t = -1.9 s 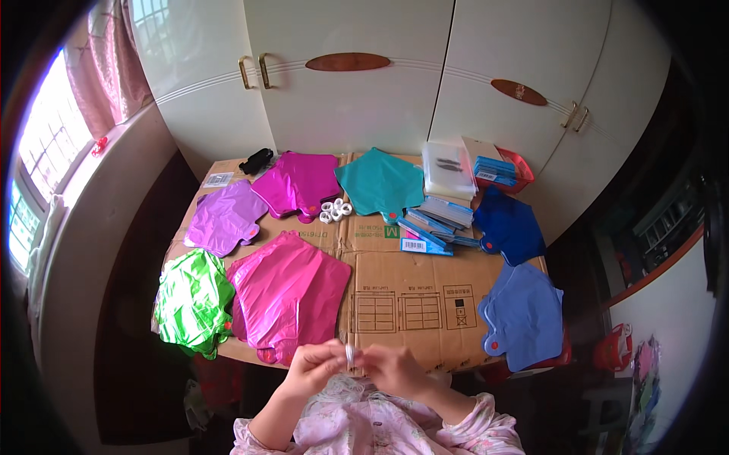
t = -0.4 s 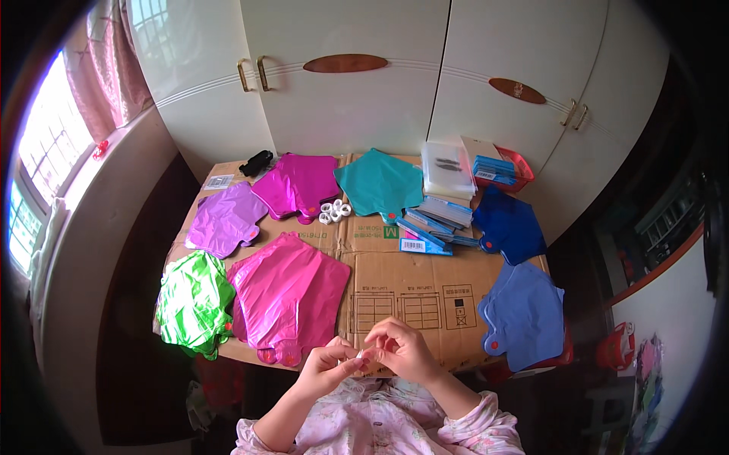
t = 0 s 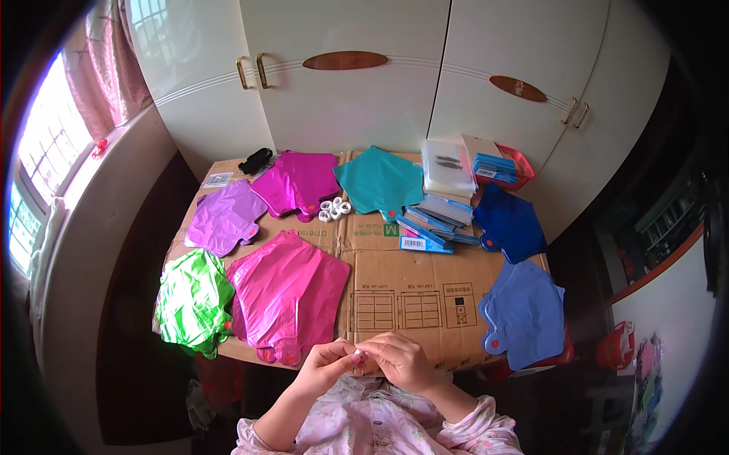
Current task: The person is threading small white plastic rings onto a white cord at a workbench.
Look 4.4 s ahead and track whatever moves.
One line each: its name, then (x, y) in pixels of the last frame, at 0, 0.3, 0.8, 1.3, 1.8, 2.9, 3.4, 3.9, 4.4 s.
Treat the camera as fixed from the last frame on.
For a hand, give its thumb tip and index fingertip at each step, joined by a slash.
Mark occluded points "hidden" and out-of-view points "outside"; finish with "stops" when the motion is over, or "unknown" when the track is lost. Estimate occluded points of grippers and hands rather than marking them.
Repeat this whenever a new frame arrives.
white ribbon coil: (359, 354) (357, 352) (348, 355) (328, 327) (320, 277) (321, 215) (320, 216) (318, 224) (318, 224)
left hand: (357, 357)/(364, 358) (352, 358)/(361, 356) (348, 359)/(338, 347) (326, 329)/(325, 319) (321, 280)/(320, 272) (316, 221)/(314, 211) (319, 223)/(314, 210) (349, 419)/(351, 410) (375, 398)/(374, 385)
right hand: (372, 353)/(362, 345) (369, 359)/(359, 348) (359, 357)/(358, 351) (336, 323)/(341, 320) (358, 315)/(361, 301) (395, 370)/(397, 358) (401, 374)/(402, 363) (396, 387)/(394, 381) (389, 390)/(384, 386)

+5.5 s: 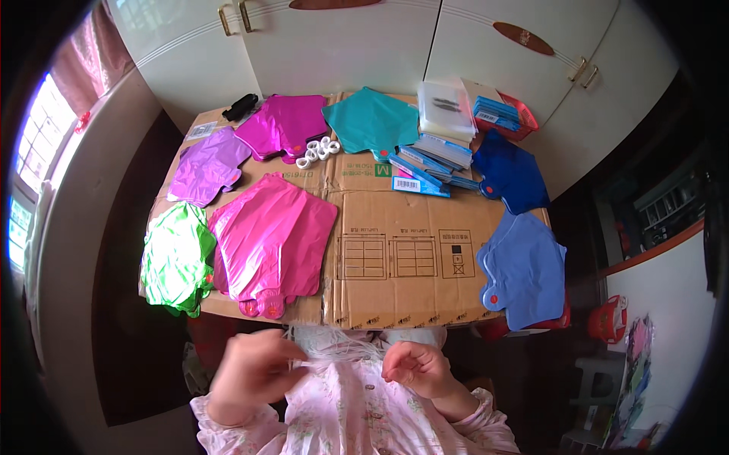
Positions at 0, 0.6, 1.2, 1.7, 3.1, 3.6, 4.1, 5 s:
white ribbon coil: (310, 363) (371, 372) (364, 357) (324, 331) (313, 328) (291, 341) (275, 356) (284, 299)
left hand: (300, 367)/(296, 359) (363, 379)/(365, 368) (353, 356)/(354, 352) (320, 340)/(326, 320) (291, 319)/(302, 319) (293, 354)/(295, 351) (258, 364)/(264, 359) unknown
right hand: (390, 376)/(387, 370) (378, 376)/(372, 371) (377, 375)/(369, 368) (383, 370)/(373, 370) (325, 329)/(314, 331) (308, 353)/(308, 348) (308, 356)/(304, 353) (328, 353)/(321, 343)

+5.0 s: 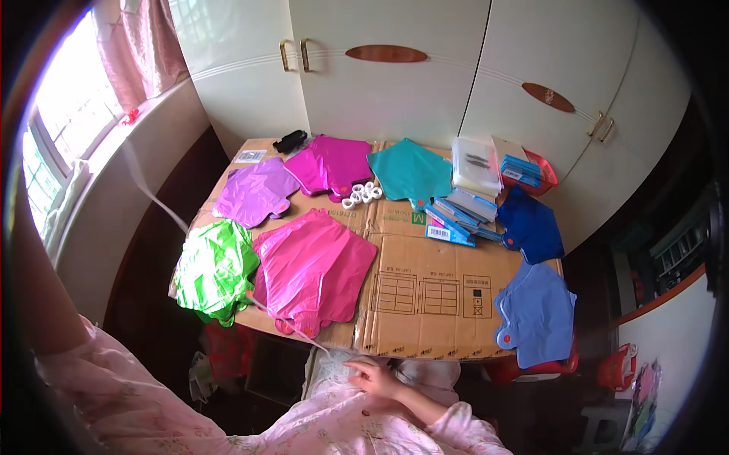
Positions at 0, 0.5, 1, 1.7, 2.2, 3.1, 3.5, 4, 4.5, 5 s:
white ribbon coil: (335, 315) (363, 262) (379, 318) (374, 349) (350, 359) (323, 381) (291, 367) (139, 131) (360, 198) (388, 282)
right hand: (351, 375)/(346, 365) (370, 320)/(359, 293) (378, 350)/(376, 347) (389, 338)/(385, 336) (363, 359)/(364, 356) (333, 387)/(329, 380) (338, 388)/(334, 384) (345, 386)/(341, 383) (356, 276)/(358, 242) (416, 248)/(412, 248)

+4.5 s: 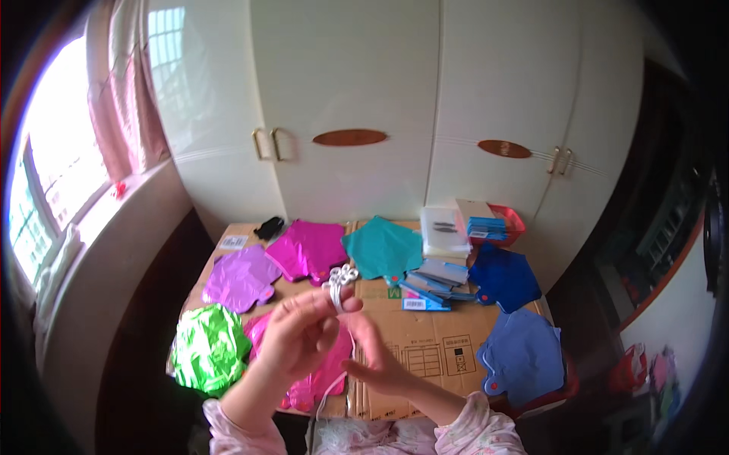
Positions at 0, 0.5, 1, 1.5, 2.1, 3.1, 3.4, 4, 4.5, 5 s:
white ribbon coil: (336, 296) (372, 359) (377, 364) (372, 376) (363, 385) (368, 372) (373, 374) (368, 380) (370, 382) (351, 308)
left hand: (321, 300)/(341, 290) (365, 355)/(378, 357) (369, 370)/(382, 365) (361, 382)/(373, 380) (362, 389)/(372, 386) (364, 382)/(373, 369) (371, 387)/(376, 377) (373, 389)/(377, 386) (369, 387)/(369, 380) (318, 358)/(313, 352)
right hand: (341, 357)/(341, 327) (394, 326)/(390, 326) (383, 352)/(382, 352) (376, 377)/(376, 373) (371, 392)/(369, 389) (373, 388)/(373, 381) (377, 384)/(382, 379) (377, 380)/(373, 373) (378, 381)/(373, 377) (351, 303)/(351, 304)

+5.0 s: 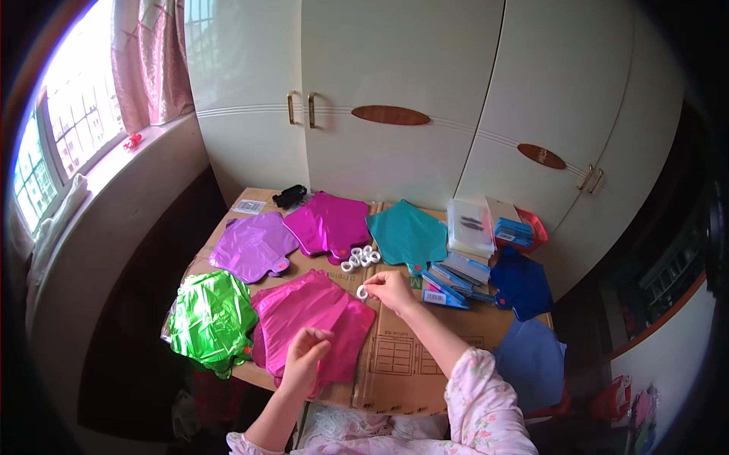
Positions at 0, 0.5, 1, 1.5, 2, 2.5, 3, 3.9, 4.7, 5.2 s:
white ribbon coil: (362, 292) (357, 272) stops
white ribbon strand: hidden hidden hidden hidden (344, 427) (391, 434) (376, 390) (371, 392) (318, 409) (302, 420)
left hand: (326, 344)/(322, 337) (314, 368)/(311, 359) (332, 433)/(331, 432) (323, 421)/(319, 417) (285, 409)/(285, 403) (374, 445)/(375, 444) (189, 333)/(184, 342) (370, 390)/(369, 392) (318, 413)/(318, 409) (284, 419)/(288, 415)
right hand: (364, 287)/(364, 289) (359, 266)/(363, 268) (376, 271)/(372, 268) (373, 431)/(371, 425) (388, 444)/(392, 436) (400, 442)/(400, 431) (528, 384)/(526, 385) (375, 408)/(365, 399) (326, 427)/(324, 422) (324, 434)/(319, 428)

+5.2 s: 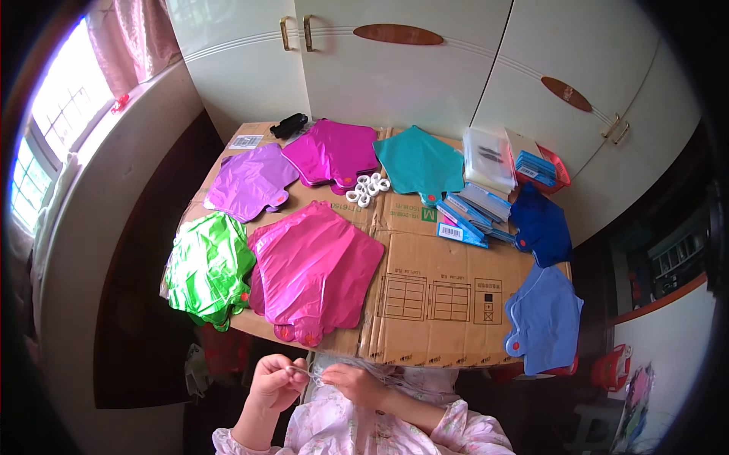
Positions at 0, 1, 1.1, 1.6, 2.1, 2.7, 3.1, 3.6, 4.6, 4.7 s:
white ribbon strand: (305, 372) (120, 124) (288, 344) (406, 330) (393, 328) (385, 331) (393, 354) (378, 346) (337, 361) (343, 363)
right hand: (330, 385)/(324, 378) (342, 392)/(343, 375) (365, 404)/(370, 373) (417, 315)/(409, 311) (400, 325)/(401, 320) (388, 352)/(389, 346) (399, 355)/(398, 347) (383, 368)/(383, 361) (350, 381)/(349, 374) (353, 379)/(351, 371)

